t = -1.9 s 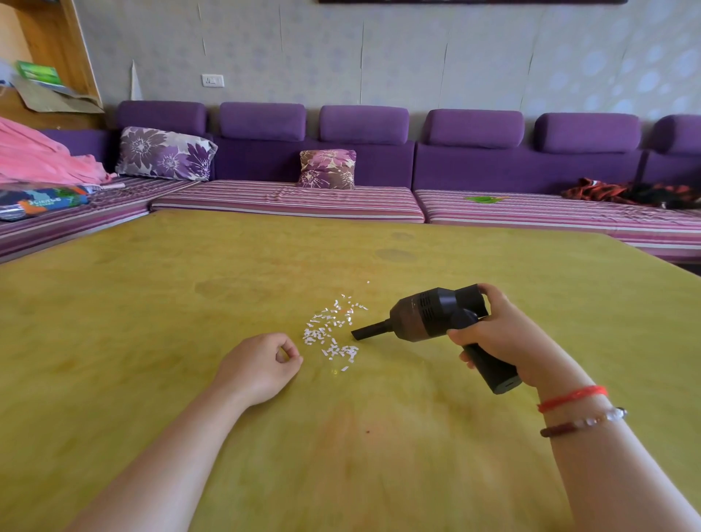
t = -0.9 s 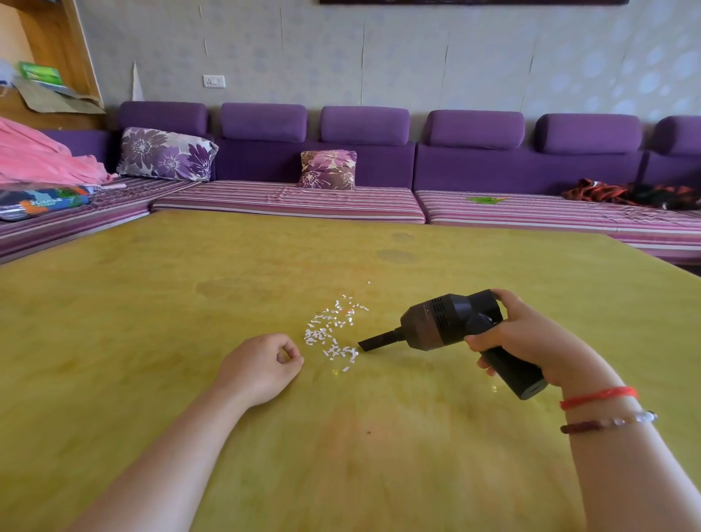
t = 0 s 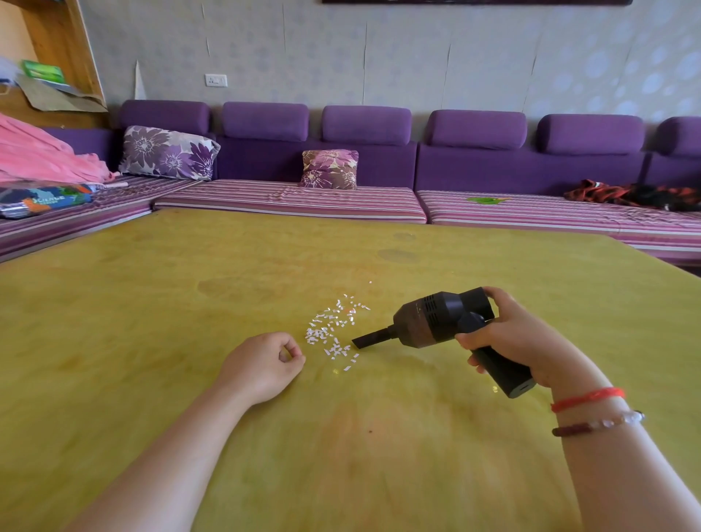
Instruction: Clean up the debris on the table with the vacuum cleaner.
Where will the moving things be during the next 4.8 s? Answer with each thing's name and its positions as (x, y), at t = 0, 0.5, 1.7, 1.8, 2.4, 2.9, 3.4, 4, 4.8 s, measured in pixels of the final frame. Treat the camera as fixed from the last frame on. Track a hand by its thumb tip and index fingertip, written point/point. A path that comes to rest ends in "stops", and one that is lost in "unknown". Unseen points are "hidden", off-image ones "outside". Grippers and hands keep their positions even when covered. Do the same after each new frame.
black handheld vacuum cleaner: (444, 319) (444, 320) (449, 326) (448, 326) (444, 328) (444, 324) (439, 321) (433, 320) (429, 321)
right hand: (459, 344)/(463, 294) (459, 345)/(463, 294) (466, 351)/(464, 293) (466, 350)/(464, 293) (463, 353)/(459, 293) (462, 350)/(459, 292) (453, 346)/(458, 294) (445, 343)/(452, 290) (442, 345)/(447, 291)

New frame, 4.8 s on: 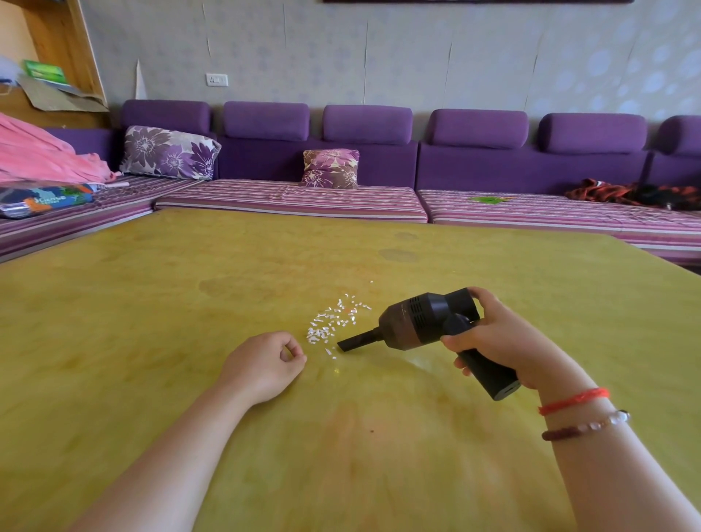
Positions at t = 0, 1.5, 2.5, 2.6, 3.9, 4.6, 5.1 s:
black handheld vacuum cleaner: (430, 320) (425, 319) (417, 318) (418, 318) (418, 316) (421, 311) (446, 304)
right hand: (443, 345)/(449, 290) (438, 343)/(442, 285) (430, 340)/(438, 285) (430, 341)/(438, 287) (425, 335)/(437, 285) (428, 331)/(441, 276) (453, 319)/(472, 276)

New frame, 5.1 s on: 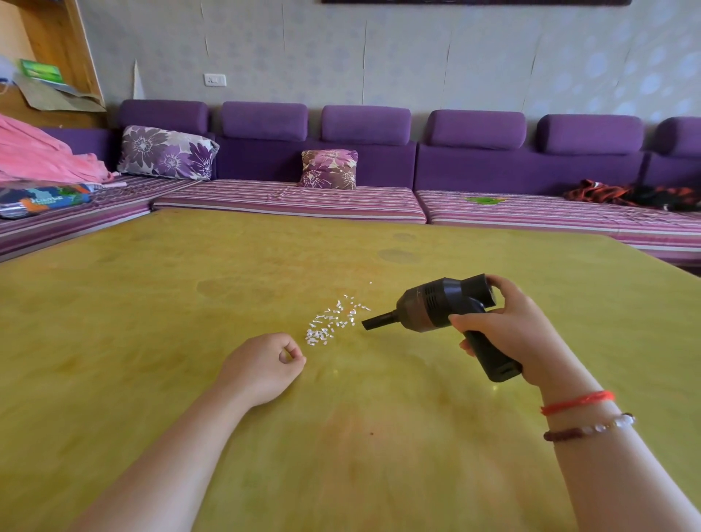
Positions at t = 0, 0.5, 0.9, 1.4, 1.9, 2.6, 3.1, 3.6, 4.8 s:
black handheld vacuum cleaner: (446, 305) (458, 303) (443, 304) (439, 305) (431, 306) (430, 287) (423, 284) (417, 280) (420, 296)
left hand: (302, 352)/(300, 362) (303, 352)/(301, 362) (302, 353)/(300, 363) (302, 353)/(298, 364) (303, 352)/(300, 362) (302, 351)/(299, 363) (304, 350)/(300, 362) (304, 349)/(299, 361) (314, 360)/(310, 370)
right hand: (453, 321)/(472, 277) (460, 318)/(493, 275) (441, 319)/(479, 280) (439, 326)/(474, 283) (431, 328)/(465, 286) (433, 302)/(465, 268) (421, 300)/(460, 273) (415, 298)/(452, 271) (420, 321)/(451, 284)

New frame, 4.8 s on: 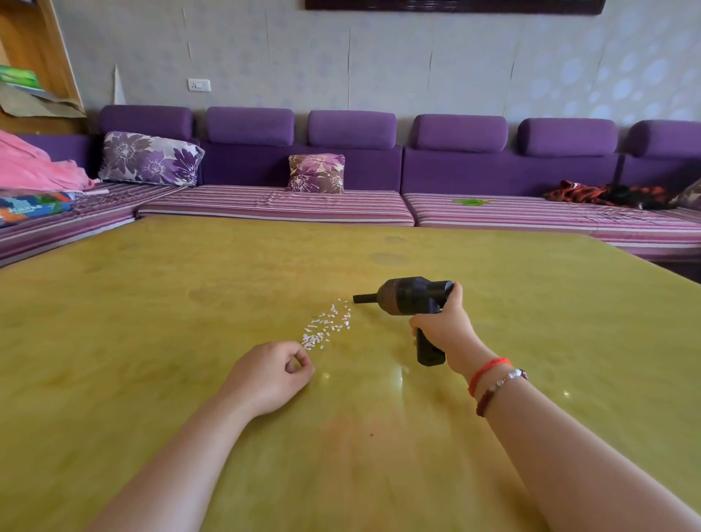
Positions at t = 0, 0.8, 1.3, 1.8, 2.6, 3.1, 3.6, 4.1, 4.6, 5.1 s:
black handheld vacuum cleaner: (413, 298) (414, 298) (418, 301) (413, 301) (421, 303) (424, 302) (422, 304) (419, 304) (422, 306) (425, 307)
right hand: (414, 323)/(442, 285) (420, 323)/(444, 282) (425, 325)/(448, 285) (420, 326)/(440, 288) (425, 320)/(447, 285) (430, 320)/(451, 284) (428, 322)/(447, 282) (424, 324)/(442, 282) (428, 325)/(444, 283) (435, 328)/(445, 285)

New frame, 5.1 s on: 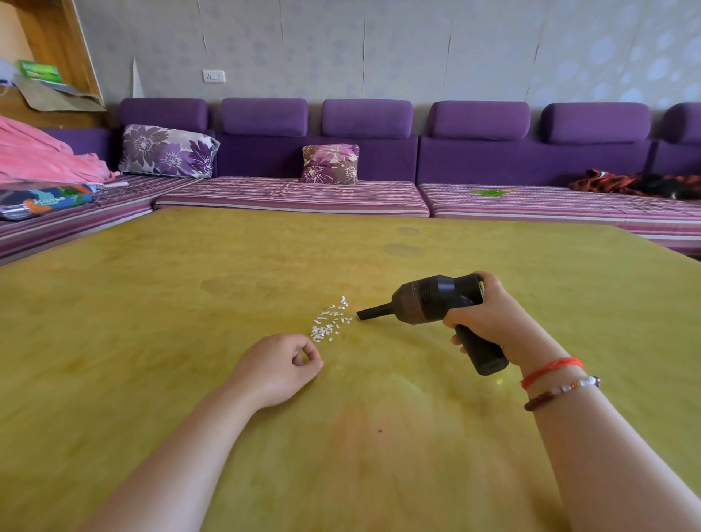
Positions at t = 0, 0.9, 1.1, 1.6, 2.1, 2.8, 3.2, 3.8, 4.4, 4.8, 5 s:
black handheld vacuum cleaner: (438, 301) (430, 301) (430, 299) (424, 299) (421, 299) (418, 299) (418, 298) (414, 300) (422, 300) stops
right hand: (448, 322)/(459, 278) (439, 322)/(452, 278) (438, 319)/(451, 278) (425, 318)/(451, 281) (418, 320)/(450, 278) (414, 316)/(449, 277) (413, 315)/(446, 279) (407, 314)/(440, 287) (423, 319)/(447, 289) stops

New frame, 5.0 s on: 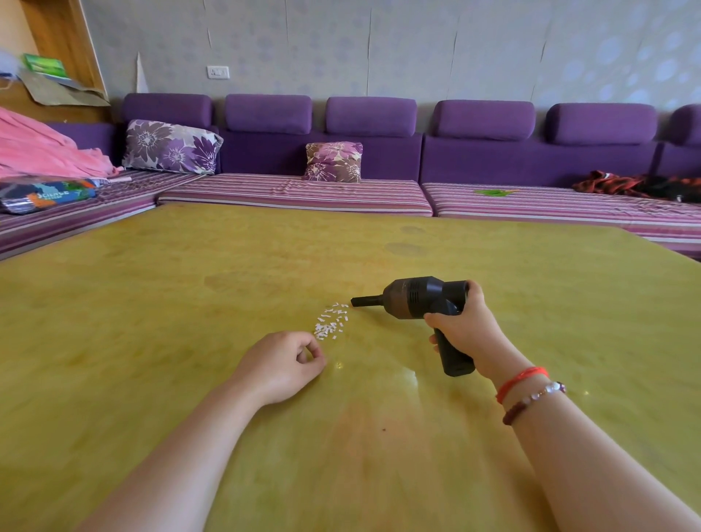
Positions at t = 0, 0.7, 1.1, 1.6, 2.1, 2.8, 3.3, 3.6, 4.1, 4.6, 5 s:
black handheld vacuum cleaner: (426, 301) (421, 302) (420, 301) (417, 301) (419, 301) (427, 301) (439, 299) (444, 293) (451, 287) (465, 284) (448, 303)
left hand: (324, 356)/(319, 366) (325, 355)/(319, 365) (325, 356)/(319, 366) (324, 355)/(319, 366) (325, 356)/(318, 366) (324, 356)/(318, 367) (317, 322)/(321, 330) (335, 309)/(339, 310) (355, 303)/(356, 308) (345, 291)/(350, 293) (313, 326)/(309, 338)
right hand: (427, 317)/(448, 288) (423, 318)/(443, 290) (421, 319)/(443, 287) (418, 318)/(440, 288) (419, 318)/(441, 285) (430, 318)/(446, 287) (451, 317)/(455, 283) (461, 312)/(459, 272) (468, 306)/(467, 267) (474, 300)/(481, 268) (458, 314)/(466, 279)

